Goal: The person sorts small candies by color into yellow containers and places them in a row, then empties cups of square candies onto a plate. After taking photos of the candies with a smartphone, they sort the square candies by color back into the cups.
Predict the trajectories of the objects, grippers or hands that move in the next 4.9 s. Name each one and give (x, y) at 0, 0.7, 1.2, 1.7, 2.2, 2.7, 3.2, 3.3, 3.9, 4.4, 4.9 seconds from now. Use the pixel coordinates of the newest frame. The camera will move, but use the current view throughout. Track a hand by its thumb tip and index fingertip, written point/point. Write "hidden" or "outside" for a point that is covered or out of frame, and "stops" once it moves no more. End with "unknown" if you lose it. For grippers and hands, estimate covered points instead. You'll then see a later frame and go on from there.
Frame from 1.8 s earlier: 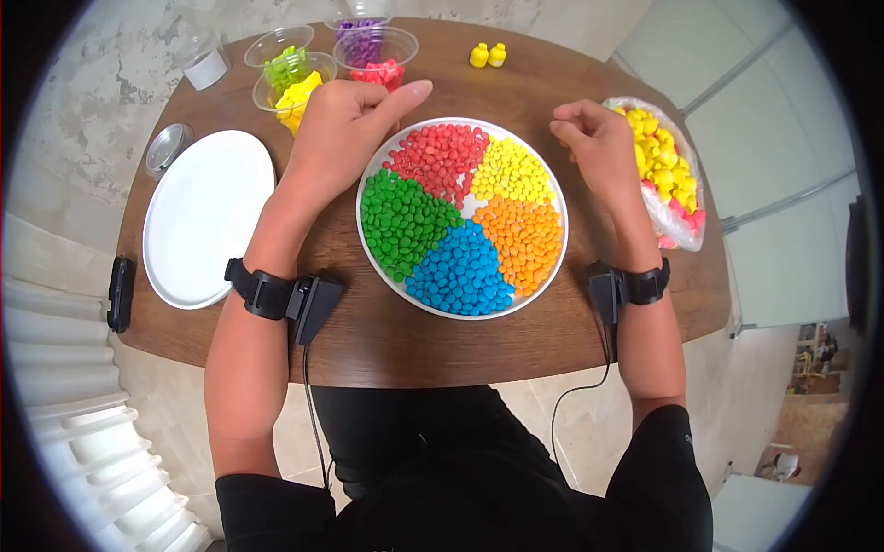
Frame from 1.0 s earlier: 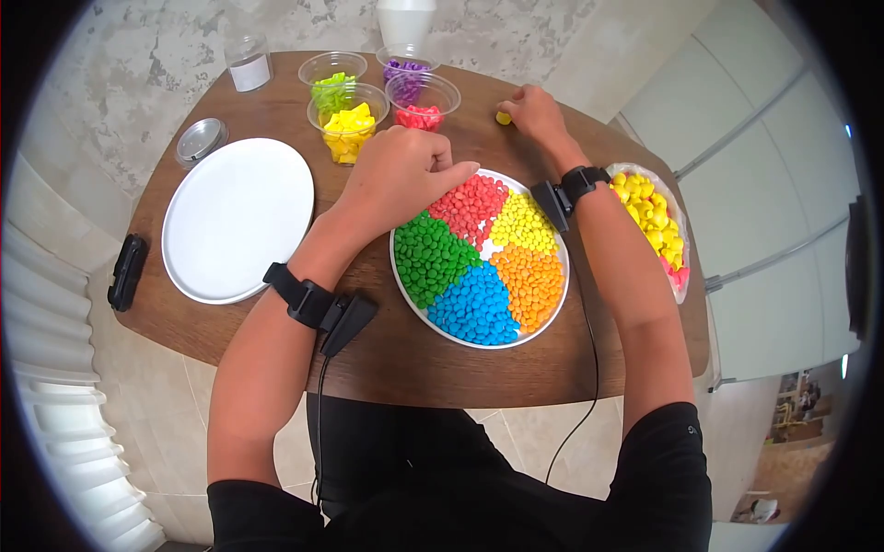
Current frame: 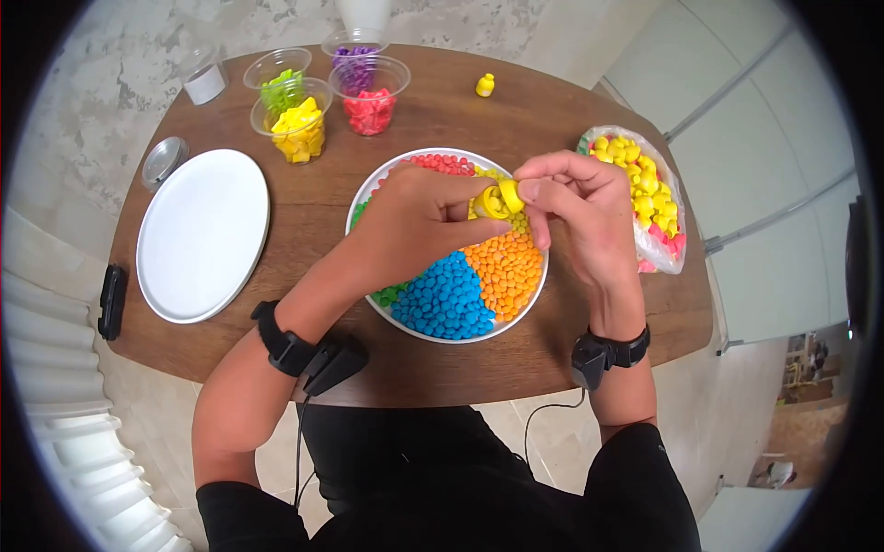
small yellow container: (493, 201) (517, 193) (516, 198) (523, 179) (467, 165) (482, 191) (483, 202) (481, 212) (469, 219) stops
left hand: (496, 230)/(483, 214) (499, 205)/(472, 207) (479, 202)/(465, 177) (495, 186)/(465, 174) (455, 180)/(442, 173) (464, 209)/(472, 177) (461, 223)/(480, 186) (460, 231)/(478, 195) (447, 240)/(462, 207) (449, 244)/(468, 209) (453, 250)/(456, 226)
right hand: (521, 185)/(513, 181) (514, 175)/(505, 179) (513, 180)/(510, 191) (515, 174)/(514, 174) (520, 172)/(512, 174) (520, 191)/(513, 188) (513, 207)/(505, 197) (510, 211)/(504, 204) (512, 227)/(503, 216) (513, 223)/(499, 208) (514, 228)/(505, 221)

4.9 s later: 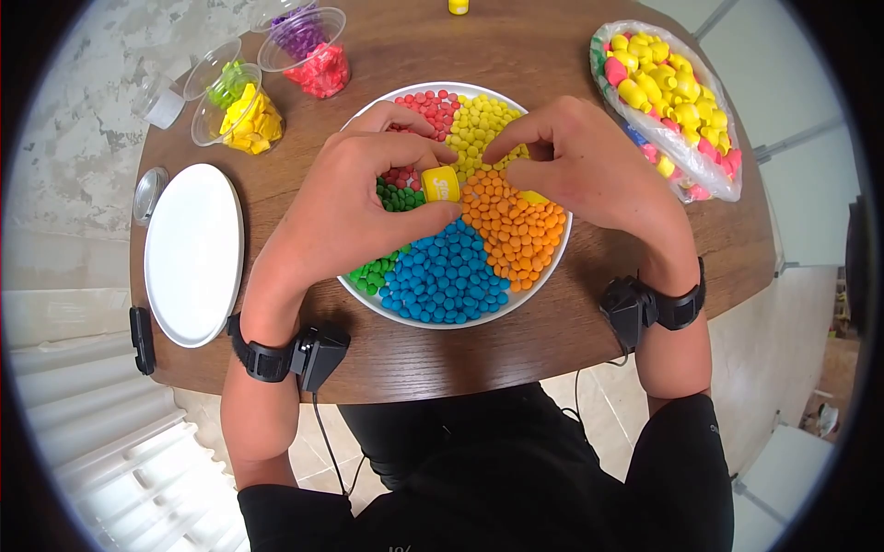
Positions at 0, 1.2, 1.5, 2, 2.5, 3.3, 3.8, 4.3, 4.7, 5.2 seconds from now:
small yellow container: (441, 184) (443, 170) (437, 159) (423, 141) (445, 139) (555, 104) hidden hidden hidden hidden
small yellow container: (459, 6) (459, 6) (459, 6) (459, 6) (459, 6) (459, 6) (459, 6) (457, 3) (496, 25) (450, 137)
left hand: (436, 215)/(434, 183) (436, 195)/(431, 168) (439, 187)/(434, 162) (427, 170)/(425, 146) (444, 173)/(449, 126) (479, 192)/(476, 87) (401, 129)/(382, 60) (347, 102)/(328, 110) (376, 116)/(354, 100) (437, 173)/(428, 128)
right hand: (513, 170)/(505, 159) (548, 142)/(539, 141) (525, 147)/(508, 128) (513, 168)/(491, 143) (495, 98)/(474, 77) (577, 71)/(556, 35) (727, 47)/(717, 48) outside (491, 30)/(492, 24) (450, 163)/(433, 126)

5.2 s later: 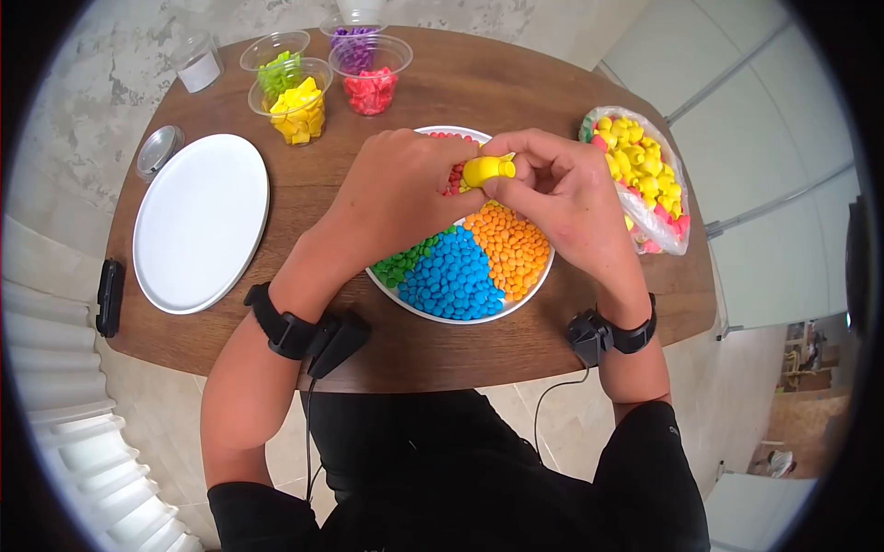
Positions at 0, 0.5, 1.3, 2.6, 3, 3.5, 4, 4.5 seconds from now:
small yellow container: (486, 171) (489, 181) (472, 168) (491, 149) (478, 163) (482, 181) (615, 116) hidden
left hand: (479, 194)/(477, 160) (490, 208)/(466, 198) (487, 183)/(469, 182) (495, 172)/(501, 135) (493, 178)/(478, 167) (484, 197)/(470, 182) (485, 169)/(470, 148) (440, 146)/(422, 141)
right hand: (495, 187)/(487, 158) (491, 165)/(527, 178) (521, 130)/(530, 161) (543, 122)/(539, 149) (497, 150)/(522, 165) (495, 152)/(518, 162) (629, 111)/(631, 117) (651, 136)/(659, 142)

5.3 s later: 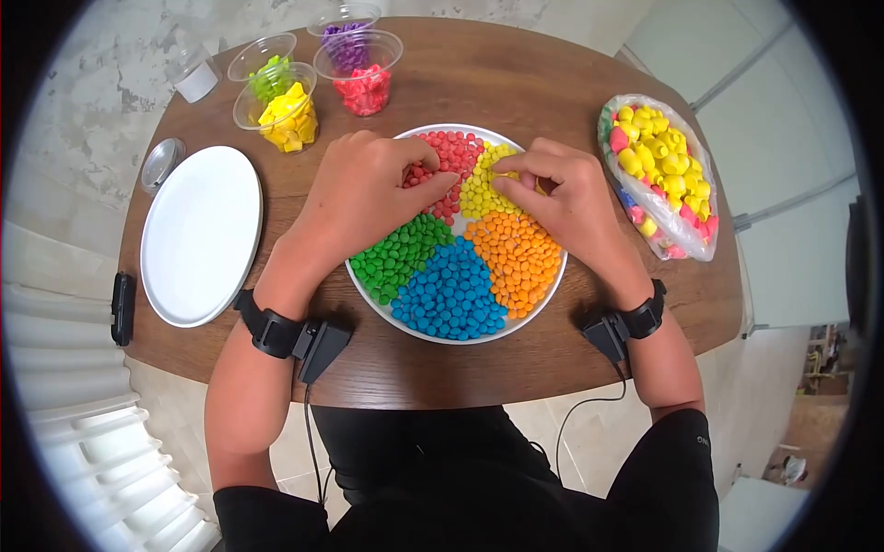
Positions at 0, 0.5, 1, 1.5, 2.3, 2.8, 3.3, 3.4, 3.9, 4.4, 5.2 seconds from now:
left hand: (447, 178)/(430, 172) (448, 180)/(434, 171) (444, 175)/(431, 166) (440, 170)/(430, 160) (443, 173)/(430, 163) (443, 173)/(431, 163) (425, 149)/(411, 142) (409, 120)/(394, 119) (437, 308)/(414, 171) unknown
right hand: (506, 181)/(504, 171) (503, 182)/(498, 174) (530, 163)/(528, 154) (529, 183)/(525, 176) (519, 190)/(519, 184) (507, 184)/(503, 175) (549, 153)/(552, 150) (553, 161)/(552, 162) (548, 171)/(538, 192) (543, 167)/(548, 200) (541, 168)/(540, 195)

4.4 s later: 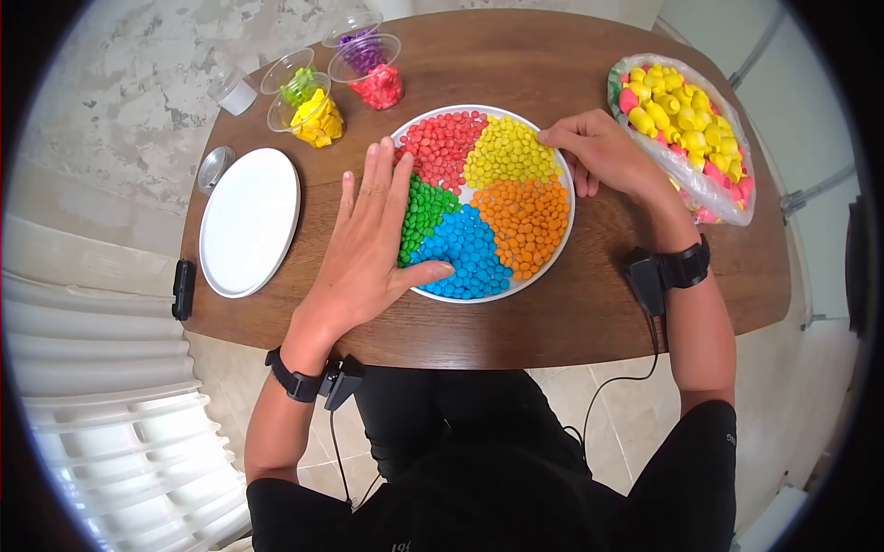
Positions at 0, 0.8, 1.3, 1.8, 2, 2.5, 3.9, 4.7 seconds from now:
white plate of colorful small candies: (475, 204) (472, 203) (471, 204) (455, 208) (459, 204) (460, 211) (445, 188) (433, 188)
empty white plate: (250, 222) (250, 222) (250, 222) (250, 222) (250, 222) (263, 223) (463, 349) (617, 201)
right hand: (540, 132)/(554, 165) (539, 133)/(547, 161) (549, 137)/(549, 162) (549, 153)/(540, 163) (551, 152)/(543, 158) (550, 159)/(547, 164) (513, 181)/(483, 151) (647, 123)/(631, 145)

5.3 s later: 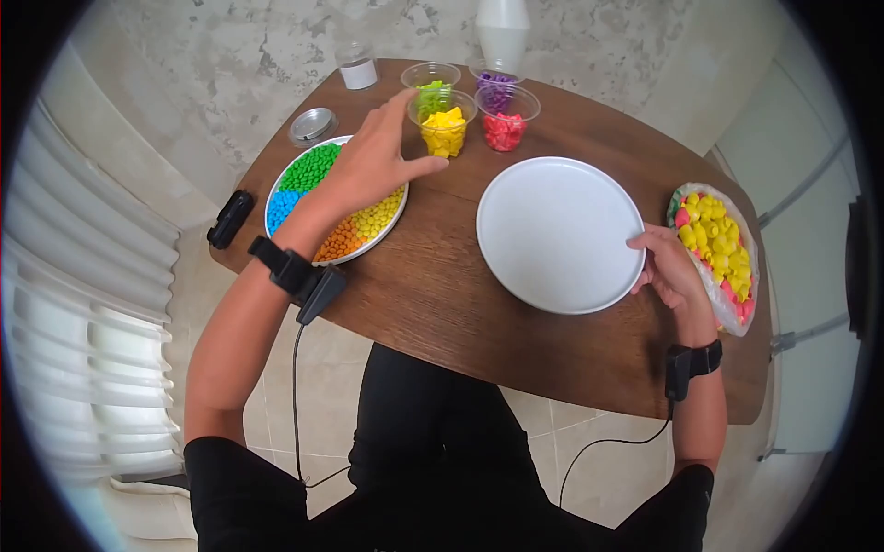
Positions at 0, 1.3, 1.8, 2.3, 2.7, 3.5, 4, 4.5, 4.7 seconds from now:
empty white plate: (561, 235) (559, 297) (553, 279) (546, 264) stops
clear cup of yellow square candies: (443, 126) (486, 188) (481, 153) (520, 221) (530, 243) (404, 360) (380, 380) (373, 379) (371, 377)
left hand: (443, 165)/(423, 101) (512, 221)/(452, 142) (509, 192)/(467, 122) (517, 258)/(520, 179) (538, 287)/(503, 198) (416, 385)/(379, 304) (390, 402)/(352, 320) (385, 401)/(346, 322) (384, 401)/(343, 321)
right hand: (635, 239)/(618, 239) (624, 257)/(611, 257) (622, 248)/(614, 248) (611, 254)/(611, 241) (633, 234)/(639, 216) unknown

